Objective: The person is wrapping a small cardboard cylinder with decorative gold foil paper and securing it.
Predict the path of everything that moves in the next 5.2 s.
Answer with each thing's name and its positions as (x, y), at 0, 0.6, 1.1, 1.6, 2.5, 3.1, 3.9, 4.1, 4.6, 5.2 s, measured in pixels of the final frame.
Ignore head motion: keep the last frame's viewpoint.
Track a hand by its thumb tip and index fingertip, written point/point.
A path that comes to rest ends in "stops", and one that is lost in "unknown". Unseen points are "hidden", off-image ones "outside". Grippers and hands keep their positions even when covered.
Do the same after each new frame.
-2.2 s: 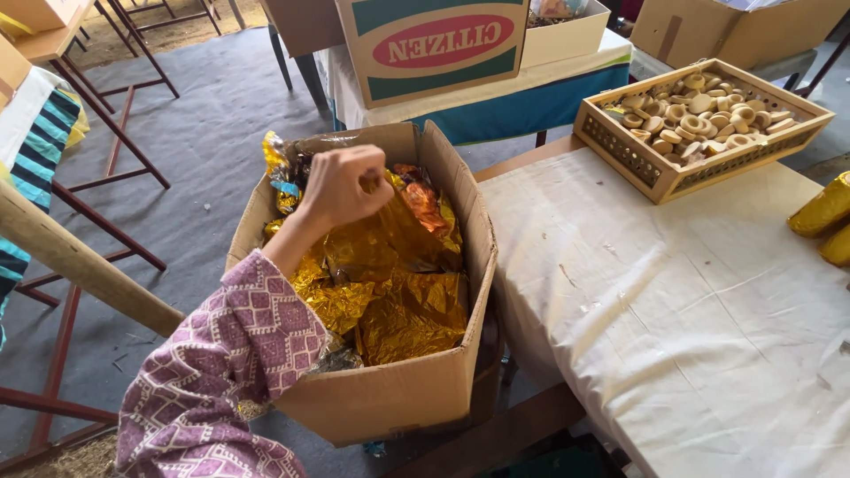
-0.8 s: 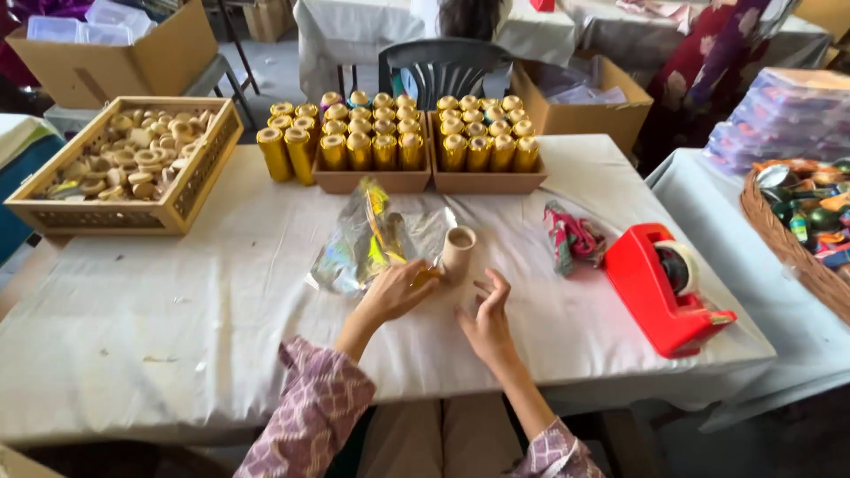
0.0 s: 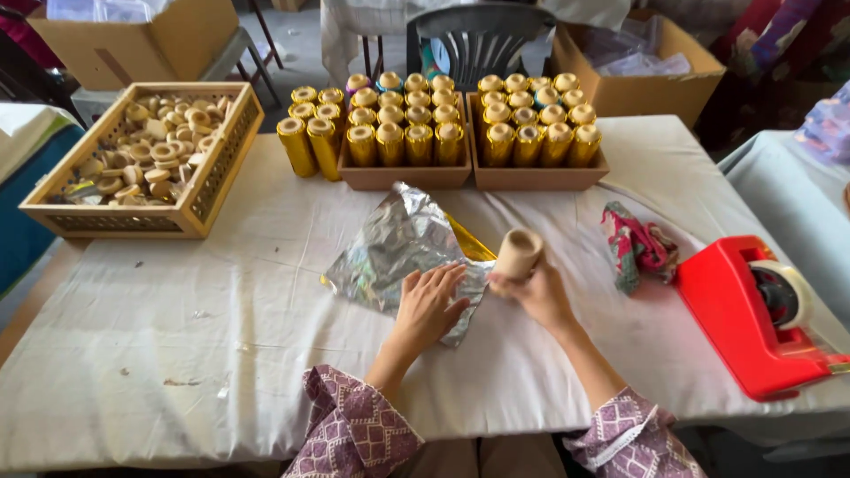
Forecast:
gold and silver foil sheet: (405, 259) (474, 255) (466, 260) (457, 257) (440, 261) (446, 278) (458, 258) (455, 256) (452, 262) (448, 259)
small cardboard cylinder: (515, 259) (491, 296) (527, 266) (517, 272) (489, 287) (512, 261) (504, 300) (506, 300) (506, 309) (506, 310)
left hand: (468, 301)/(461, 271) (476, 334)/(485, 320) (474, 307)/(474, 297) (483, 325)/(474, 273) (479, 314)/(471, 267) (478, 316)/(454, 264) (459, 306)/(444, 250) (453, 299)/(443, 261) (471, 332)/(466, 273) (506, 342)/(506, 288)
right hand: (492, 283)/(513, 247) (478, 312)/(486, 278) (510, 281)/(527, 251) (510, 295)/(522, 251) (499, 309)/(503, 266) (514, 282)/(524, 250) (506, 323)/(494, 280) (521, 325)/(509, 280) (524, 327)/(508, 288) (531, 322)/(513, 288)

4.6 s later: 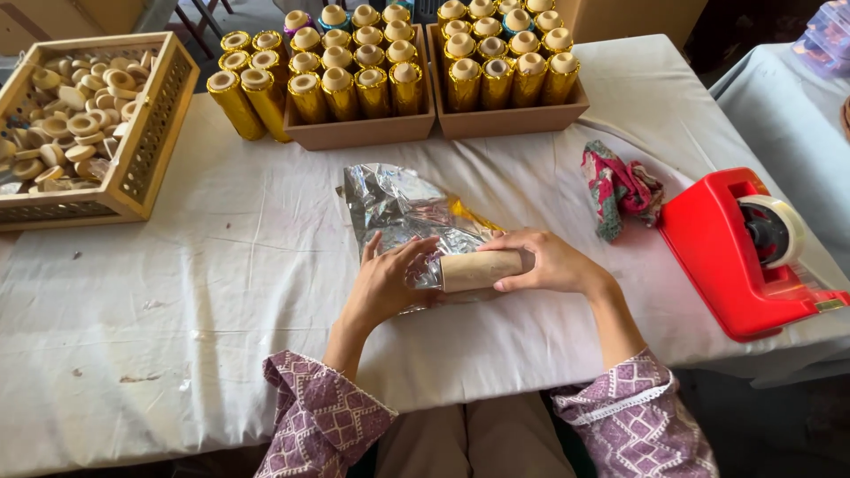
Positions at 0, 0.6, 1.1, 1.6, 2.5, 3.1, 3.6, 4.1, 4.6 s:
gold and silver foil sheet: (418, 226) (411, 224) (424, 222) (421, 220) (423, 217) (428, 220) (430, 229) (432, 235) (432, 237)
small cardboard cylinder: (483, 270) (482, 268) (485, 263) (485, 262) (482, 257) (477, 258) (479, 252) hidden hidden
left hand: (443, 300)/(434, 236) (479, 309)/(476, 252) (470, 291)/(479, 265) (470, 286)/(477, 262) (469, 284)/(470, 249) (466, 284)/(465, 250) (480, 290)/(475, 259) (469, 286)/(471, 245) (470, 282)/(470, 244)
right hand: (499, 291)/(481, 249) (506, 286)/(485, 250) (505, 284)/(480, 247) (496, 287)/(488, 241) (490, 277)/(484, 235) (493, 273)/(489, 246) (492, 262)/(489, 244) (490, 246)/(488, 241) (505, 245)/(495, 227)

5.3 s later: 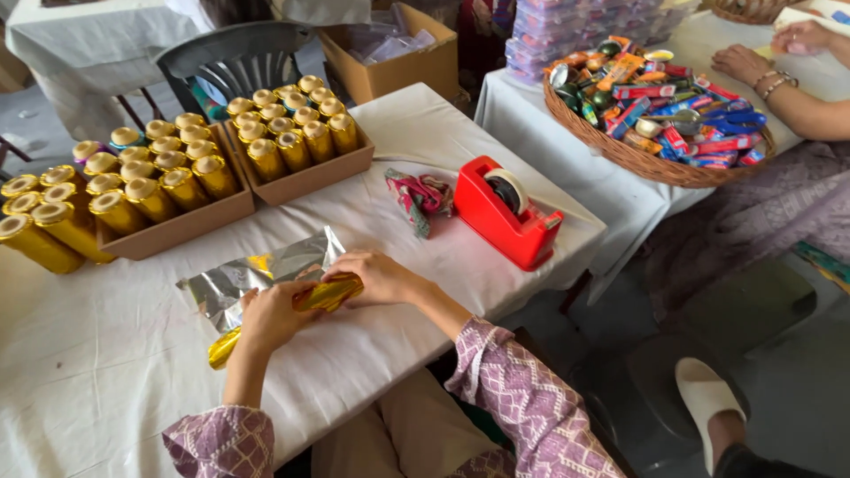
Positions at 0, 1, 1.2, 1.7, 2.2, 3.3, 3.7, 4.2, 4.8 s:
gold and silver foil sheet: (272, 292) (282, 296) (282, 293) (295, 291) (294, 297) (289, 302) (291, 300) (292, 299) (297, 298)
left hand: (326, 313)/(315, 285) (333, 316)/(315, 263) (328, 310)/(304, 268) (324, 309)/(308, 281) (327, 310)/(315, 283) (222, 364)/(156, 308) (318, 315)/(303, 280) (326, 306)/(317, 277) (312, 264)/(299, 243)

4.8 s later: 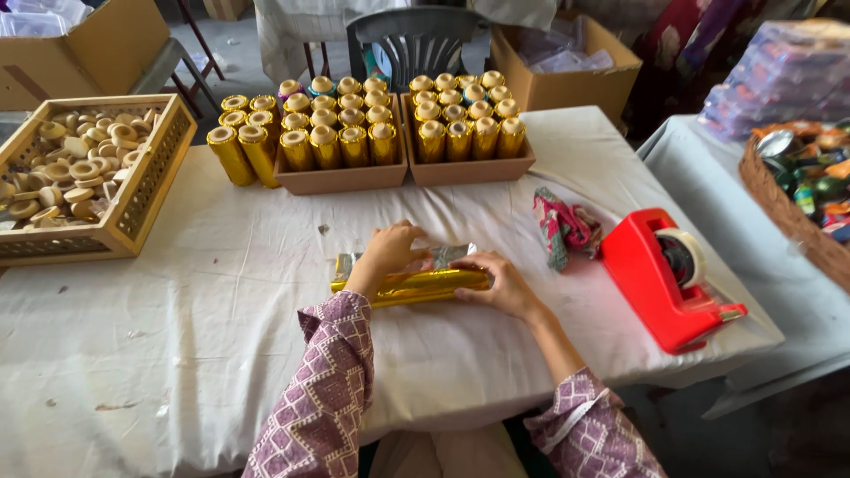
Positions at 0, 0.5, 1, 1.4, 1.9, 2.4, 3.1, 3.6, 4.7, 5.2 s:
gold and silver foil sheet: (412, 281) (408, 281) (407, 283) (409, 281) (408, 289) stops
left hand: (432, 254)/(425, 230) (436, 253)/(425, 245) (436, 275)/(427, 256) (438, 274)/(433, 260) (435, 273)/(438, 271) (437, 303)/(441, 275) (444, 296)/(443, 261) (436, 274)/(440, 274) (449, 296)/(441, 278) (437, 289)/(432, 272)
right hand: (455, 297)/(453, 265) (452, 299)/(451, 266) (454, 300)/(453, 266) (454, 300)/(457, 251) (454, 298)/(465, 234) (458, 298)/(461, 245) (456, 288)/(452, 253) (453, 288)/(455, 265) (455, 284)/(456, 275) (453, 294)/(455, 272)

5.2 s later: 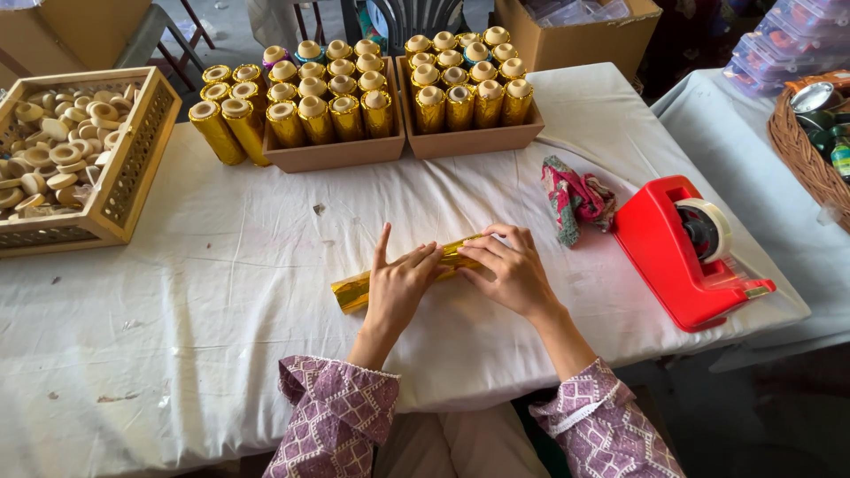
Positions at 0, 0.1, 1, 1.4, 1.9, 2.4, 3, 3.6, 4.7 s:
gold and silver foil sheet: (412, 272) (412, 272) (438, 249) stops
piece of clear tape: hidden hidden hidden hidden hidden hidden (753, 266) (747, 287) (735, 314)
left hand: (444, 268)/(439, 250) (445, 268)/(439, 250) (468, 254)/(466, 232) stops
right hand: (462, 273)/(463, 251) (462, 271)/(463, 250) (495, 235)/(500, 218) (685, 257)/(693, 249) (753, 280)/(761, 279) (747, 281)/(753, 279) (762, 280)/(783, 265) (759, 301)/(798, 306) (741, 319)/(769, 323)

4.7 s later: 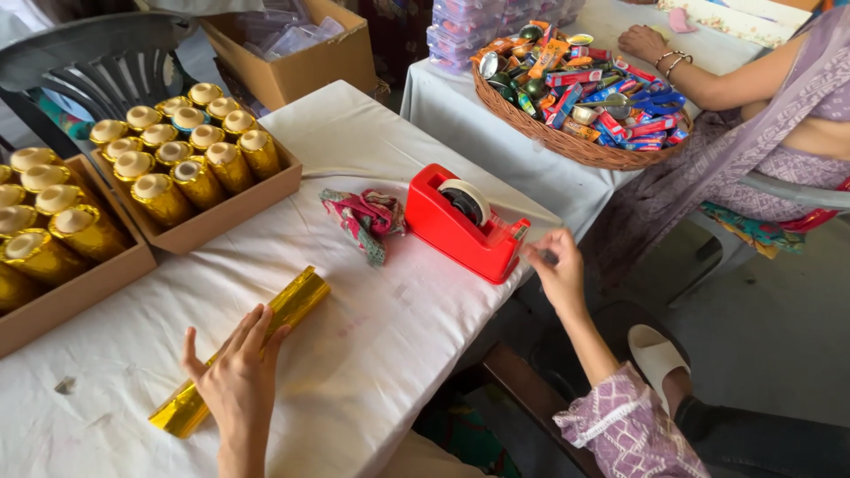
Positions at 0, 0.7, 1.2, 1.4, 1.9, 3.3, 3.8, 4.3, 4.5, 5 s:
piece of clear tape: (523, 248) (316, 291) (312, 290) (310, 289) (286, 300) (283, 306) (281, 299) (268, 306) hidden hidden
left hand: (282, 328)/(266, 309) (278, 331)/(260, 314) (277, 328)/(249, 297) (275, 328)/(245, 297) (262, 330)/(237, 297) (277, 324)/(237, 296) (282, 325)/(232, 295) (282, 325)/(223, 294) stops
right hand: (528, 250)/(545, 243) (332, 298)/(332, 256) (333, 289)/(329, 280) (323, 293)/(322, 283) (292, 294)/(310, 277) (290, 299)/(315, 293) (291, 296)/(292, 289) (296, 313)/(271, 297) (308, 304)/(287, 286) (297, 318)/(279, 277)

